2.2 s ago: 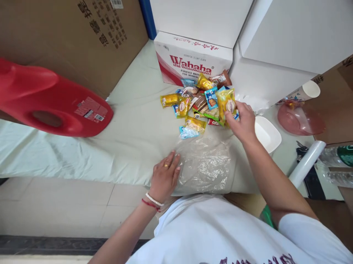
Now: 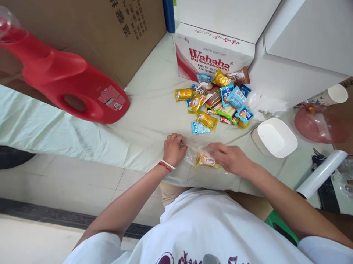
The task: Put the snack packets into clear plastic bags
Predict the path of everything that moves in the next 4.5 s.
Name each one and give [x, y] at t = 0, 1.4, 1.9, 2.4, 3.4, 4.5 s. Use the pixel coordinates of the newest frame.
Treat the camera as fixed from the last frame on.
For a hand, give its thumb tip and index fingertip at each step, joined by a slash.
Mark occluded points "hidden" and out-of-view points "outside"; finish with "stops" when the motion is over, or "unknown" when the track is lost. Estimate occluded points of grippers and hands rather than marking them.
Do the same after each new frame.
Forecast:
yellow snack packet: [207, 159] [216, 161] hidden hidden [323, 120] [323, 120]
clear plastic bag: [203, 158] [217, 159] hidden hidden [325, 121] [325, 121]
clear plastic bag: hidden hidden hidden hidden [240, 149] [217, 144]
left hand: [185, 145]/[185, 144] [220, 164]/[220, 152] [205, 154]/[201, 148] [189, 168]/[187, 165] [239, 147]/[232, 148] [205, 150]/[202, 153]
right hand: [215, 158]/[208, 158] [219, 154]/[215, 152] unknown

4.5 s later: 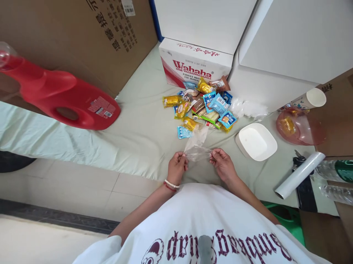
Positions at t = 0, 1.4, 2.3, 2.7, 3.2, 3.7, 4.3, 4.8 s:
clear plastic bag: [197, 148] [195, 161] [208, 156] [203, 153] [201, 153] [204, 160] [199, 164] [199, 164]
light blue snack packet: [220, 104] [220, 104] [220, 104] [220, 104] [220, 104] [220, 104] [217, 133] [201, 154]
left hand: [186, 154]/[184, 156] [180, 156]/[180, 155] [192, 144]/[189, 146] [186, 143]/[187, 146] [185, 150]/[191, 149] [186, 159]/[183, 161] [187, 172]/[190, 145] [175, 167]/[182, 156]
right hand: [212, 151]/[212, 154] [215, 146]/[214, 149] [225, 163]/[223, 161] [217, 143]/[216, 143] [212, 160]/[210, 158] [233, 175]/[226, 170] [215, 139]/[213, 124] [214, 183]/[208, 169]

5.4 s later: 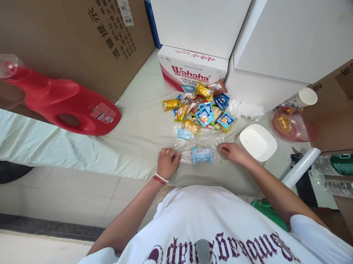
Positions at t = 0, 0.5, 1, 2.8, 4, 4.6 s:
clear plastic bag: [200, 147] [201, 149] [191, 153] [293, 125] [293, 130] [293, 130]
light blue snack packet: [202, 155] [202, 155] [198, 152] [293, 125] [293, 130] [293, 130]
clear plastic bag: hidden hidden hidden hidden [233, 150] [218, 150]
left hand: [180, 154]/[178, 160] [183, 148]/[172, 137] [176, 153]/[178, 153] [170, 167]/[169, 165] [213, 160]/[211, 158] [206, 150]/[204, 154]
right hand: [219, 149]/[219, 151] [202, 134]/[200, 134] [204, 163]/[195, 162] [295, 116]/[294, 123] [247, 147]/[246, 152] [224, 157]/[225, 154]

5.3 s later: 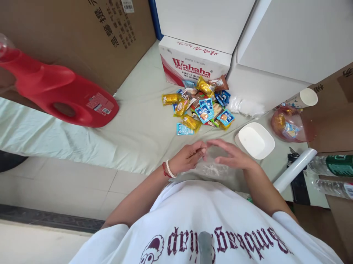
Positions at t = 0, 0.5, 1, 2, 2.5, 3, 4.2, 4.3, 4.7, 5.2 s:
clear plastic bag: [212, 164] [207, 152] [208, 151] [212, 146] [210, 151] [204, 150] [191, 161] [191, 161] [191, 161] [197, 146]
yellow snack packet: [191, 123] [191, 123] [191, 123] [191, 123] [191, 123] [191, 123] [201, 141] [193, 151] [196, 153] [196, 153]
left hand: [205, 149]/[202, 154] [187, 148]/[188, 150] unknown
right hand: [217, 158]/[211, 145] [217, 140]/[219, 143] [220, 138]/[223, 141] [227, 135]/[228, 137] [231, 138]/[231, 139] unknown

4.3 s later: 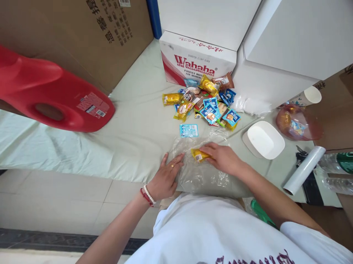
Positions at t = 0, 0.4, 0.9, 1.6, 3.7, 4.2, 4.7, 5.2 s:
clear plastic bag: [203, 167] [203, 167] [206, 149] [193, 157] [295, 122] [298, 122] stops
yellow snack packet: [201, 154] [204, 156] [204, 156] [199, 155] [293, 120] [298, 120] stops
clear plastic bag: hidden hidden hidden hidden hidden [241, 103] [243, 127] [209, 159]
left hand: [171, 183]/[186, 167] [183, 188]/[188, 186] [180, 149]/[176, 149] [175, 152]/[174, 152] [179, 168]/[182, 166] [179, 169]/[183, 167] [187, 167]/[189, 167] [219, 160]/[215, 162]
right hand: [209, 158]/[200, 149] [225, 186]/[221, 183] [221, 140]/[221, 141] [209, 161]/[195, 161] [297, 110]/[300, 114] [247, 100]/[246, 102] [245, 130]/[245, 131] [224, 171]/[218, 172]

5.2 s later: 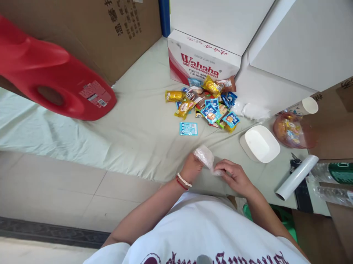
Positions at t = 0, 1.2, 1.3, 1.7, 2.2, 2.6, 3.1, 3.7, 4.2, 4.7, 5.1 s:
clear plastic bag: [206, 158] [207, 153] [207, 152] [214, 157] [212, 169] [221, 162] [235, 175] [230, 170] [223, 168] [222, 168] [222, 171]
left hand: [216, 159]/[212, 160] [217, 164]/[207, 166] [217, 166]/[207, 168] [202, 158]/[193, 162] [204, 159]/[195, 166] [205, 159]/[199, 150] [227, 177]/[226, 171] [234, 169]/[226, 157] [207, 146]/[206, 154] [215, 156]/[218, 156] [225, 151]/[220, 154]
right hand: [219, 170]/[213, 171] [219, 156]/[216, 160] [215, 159]/[213, 160] [235, 158]/[234, 162] [223, 164]/[219, 163] [227, 167]/[223, 167] [242, 157]/[235, 157] [233, 147]/[231, 147] [237, 157]/[228, 155] [223, 158]/[222, 158] [226, 161]/[220, 159]

